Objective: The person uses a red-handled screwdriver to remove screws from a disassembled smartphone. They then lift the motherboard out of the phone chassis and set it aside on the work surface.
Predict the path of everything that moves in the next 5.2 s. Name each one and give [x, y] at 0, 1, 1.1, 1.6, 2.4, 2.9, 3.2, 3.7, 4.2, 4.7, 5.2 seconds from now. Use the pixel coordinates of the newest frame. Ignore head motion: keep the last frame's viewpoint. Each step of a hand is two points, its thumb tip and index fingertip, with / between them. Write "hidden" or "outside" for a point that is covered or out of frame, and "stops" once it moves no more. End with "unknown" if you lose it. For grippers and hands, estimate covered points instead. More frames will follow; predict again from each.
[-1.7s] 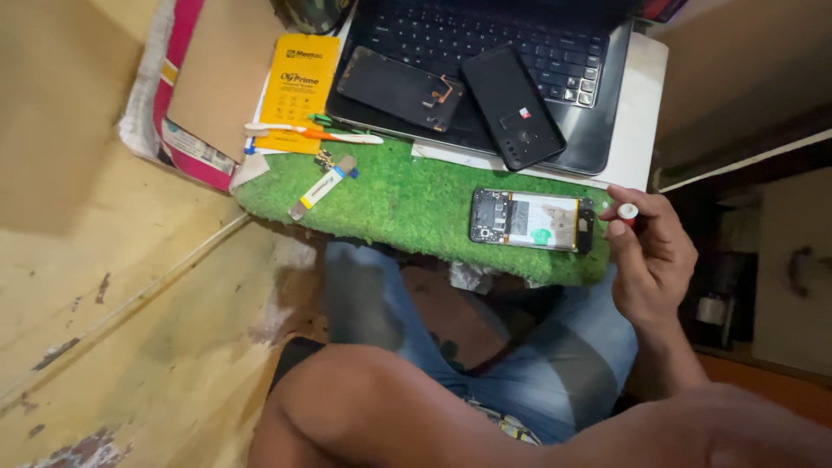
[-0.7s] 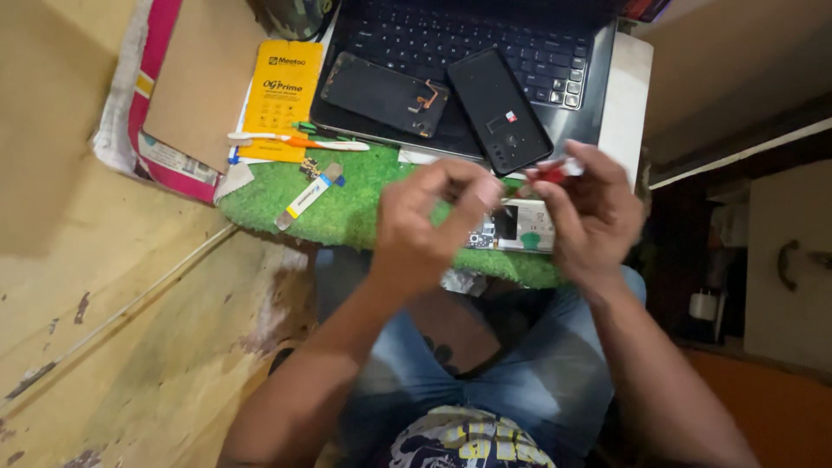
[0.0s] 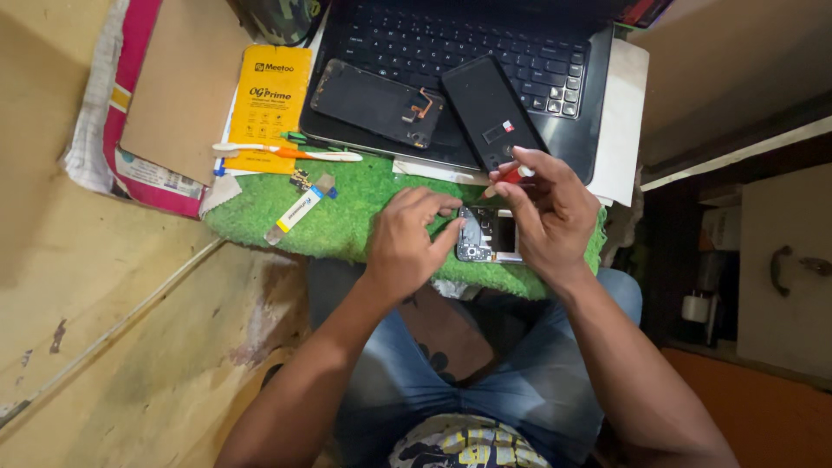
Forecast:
red-handled screwdriver: [504, 181] [482, 187] [475, 182] [476, 182] [482, 176] [483, 180] [489, 176] [500, 176] [549, 174] [549, 176] [574, 172]
left hand: [460, 223]/[458, 205] [460, 223]/[456, 205] [461, 224]/[457, 205] [461, 223]/[458, 205] [457, 212]/[457, 201] [460, 209]/[457, 197] [455, 212]/[454, 200] [455, 205]/[457, 197] [455, 198]/[452, 193] [456, 204]/[455, 197] [483, 131]/[477, 125]
right hand: [502, 183]/[517, 150] [468, 192]/[469, 158] [475, 193]/[466, 161] [477, 188]/[459, 155] [482, 184]/[474, 150] [486, 187]/[471, 160] [486, 182]/[481, 149] [499, 182]/[504, 148] [557, 174]/[572, 146] [564, 174]/[578, 146] [597, 165]/[616, 142]

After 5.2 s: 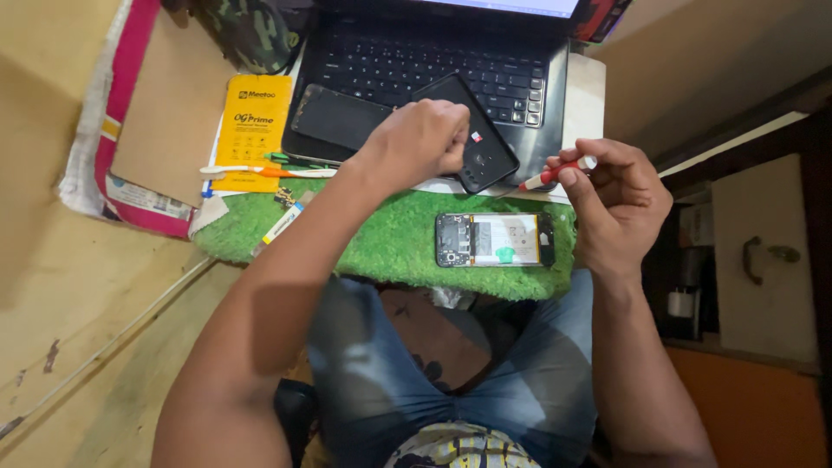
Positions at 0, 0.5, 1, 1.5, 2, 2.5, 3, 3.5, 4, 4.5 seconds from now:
red-handled screwdriver: [546, 177] [548, 176] [530, 221] [516, 235] [524, 230] [504, 234] [463, 232] stops
left hand: [460, 144]/[453, 139] [452, 141]/[448, 136] [433, 232]/[433, 212] [443, 274]/[453, 191] [447, 274]/[453, 193] [454, 275]/[456, 196] [453, 274]/[448, 190] [452, 273]/[449, 211] [449, 255]/[453, 223] [453, 246]/[454, 224]
right hand: [566, 169]/[582, 146] [568, 167]/[584, 144] [544, 218]/[551, 189] [506, 249]/[532, 203] [518, 236]/[549, 203] [494, 246]/[516, 209] [458, 246]/[453, 212] [459, 249]/[446, 213] [452, 239]/[438, 208] [454, 237]/[446, 213]

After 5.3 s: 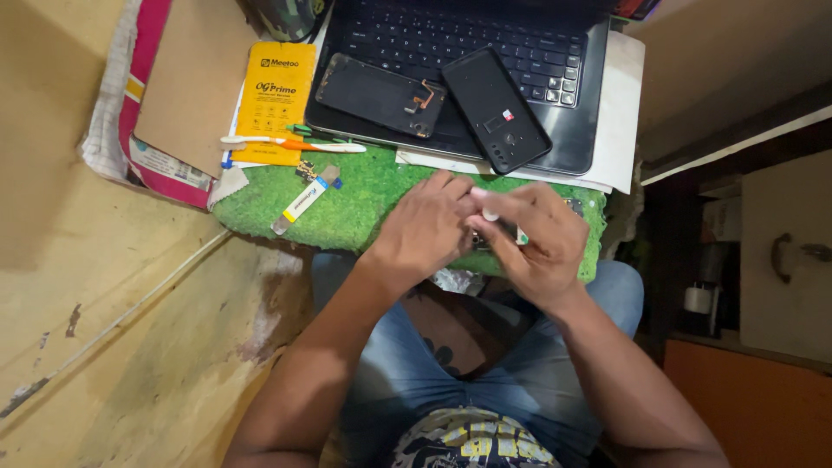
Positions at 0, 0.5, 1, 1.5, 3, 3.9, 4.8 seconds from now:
red-handled screwdriver: [489, 216] [491, 206] [499, 196] [518, 185] [502, 196] [498, 204] [510, 184]
left hand: [469, 226]/[472, 207] [465, 229]/[473, 204] [459, 236]/[461, 217] [461, 227]/[458, 222] [459, 220]/[457, 208] [459, 218]/[459, 211] [464, 221]/[451, 176]
right hand: [476, 219]/[476, 190] [488, 213]/[487, 179] [502, 198]/[505, 161] [523, 184]/[532, 149] [499, 196]/[506, 164] [497, 206]/[497, 174] [510, 182]/[516, 150]

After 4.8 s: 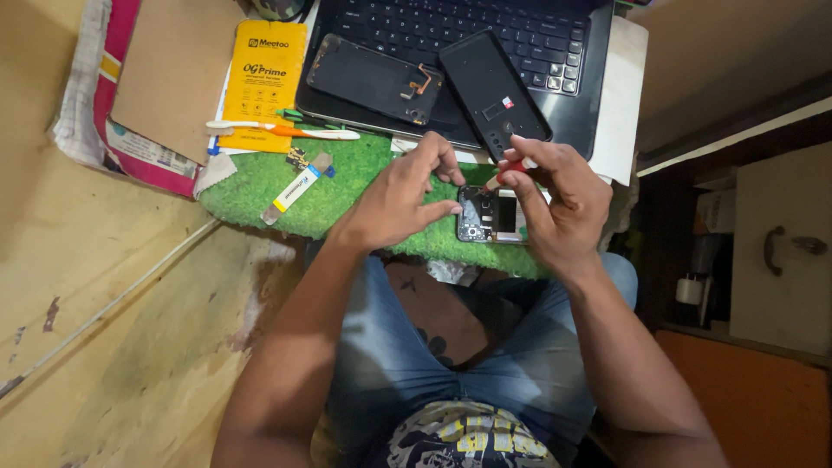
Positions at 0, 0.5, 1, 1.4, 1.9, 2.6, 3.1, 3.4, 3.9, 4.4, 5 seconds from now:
red-handled screwdriver: [507, 174] [479, 183] [478, 172] [485, 175] [484, 180] [493, 174] [485, 184] [497, 173] [499, 174] [514, 166] [550, 221]
opened smartphone chassis with battery and motherboard: [512, 217] [495, 219] [501, 216] [506, 216] [506, 217] [507, 218] [504, 218] [506, 217] [508, 216] [515, 213] [517, 214]
left hand: [459, 211]/[447, 165] [462, 209]/[449, 163] [467, 247]/[460, 162] [468, 244]/[471, 165] [471, 240]/[467, 176] [468, 238]/[472, 154] [472, 238]/[475, 148] [468, 239]/[472, 144] [465, 244]/[471, 132] [465, 239]/[475, 133] [463, 239]/[483, 149]
right hand: [508, 172]/[514, 139] [478, 190]/[469, 157] [479, 183]/[467, 150] [483, 179]/[472, 150] [487, 187]/[475, 159] [484, 179]/[480, 149] [488, 187]/[478, 164] [498, 178]/[495, 142] [488, 181]/[495, 140] [523, 172]/[525, 136] [558, 223]/[571, 203]

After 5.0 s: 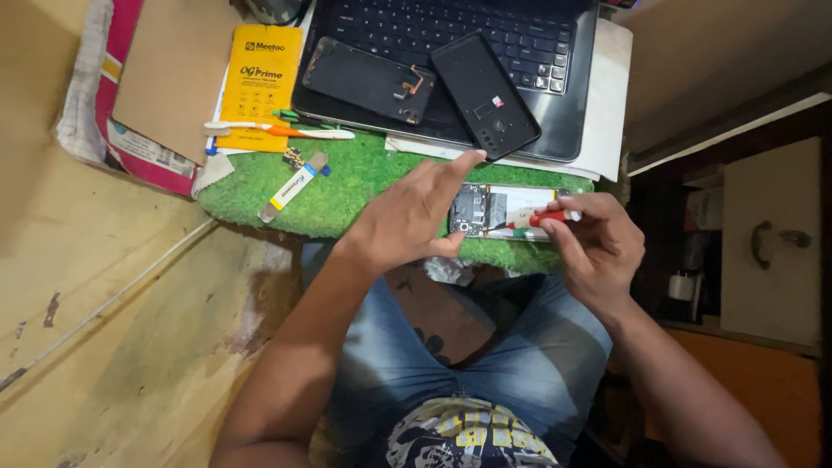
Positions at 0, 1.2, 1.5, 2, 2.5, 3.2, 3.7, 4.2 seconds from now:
left hand: [458, 237]/[476, 149] [478, 244]/[481, 178] [482, 245]/[490, 187] [483, 244]/[492, 195] [492, 217]/[490, 195] [477, 200]/[479, 196] [464, 246]/[469, 181] [471, 241]/[475, 183]
right hand: [550, 221]/[562, 201] [580, 207]/[581, 208] [556, 214]/[557, 211] [567, 208]/[569, 205] [574, 207]/[577, 201] [550, 214]/[551, 208] stops

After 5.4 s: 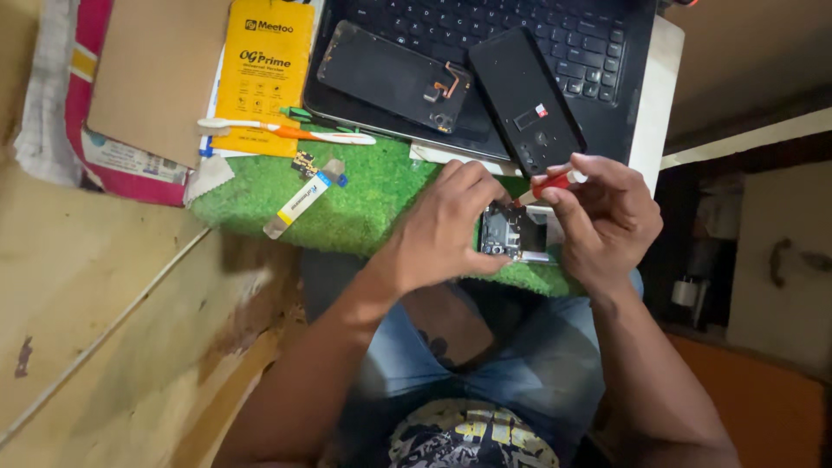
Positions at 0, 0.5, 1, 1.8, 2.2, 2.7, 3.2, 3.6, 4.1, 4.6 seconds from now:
red-handled screwdriver: [546, 187] [517, 216] [514, 214] [512, 206] [498, 212] [518, 189] [538, 189] [537, 197] [541, 201] [537, 204]
opened smartphone chassis with battery and motherboard: [533, 234] [527, 244] [522, 244] [519, 235] [504, 241] [524, 232] stops
left hand: [502, 262]/[502, 203] [500, 273]/[494, 210] [498, 272]/[493, 204] [496, 264]/[487, 200] [489, 269]/[484, 207] [494, 263]/[491, 199] [496, 264]/[491, 200] [497, 264]/[493, 194] stops
right hand: [551, 189]/[578, 159] [529, 220]/[527, 200] [523, 227]/[518, 197] [516, 219]/[514, 190] [501, 223]/[493, 191] [528, 192]/[526, 157] [547, 188]/[559, 155] [543, 196]/[559, 165] [551, 195]/[566, 165] [539, 203]/[554, 170]

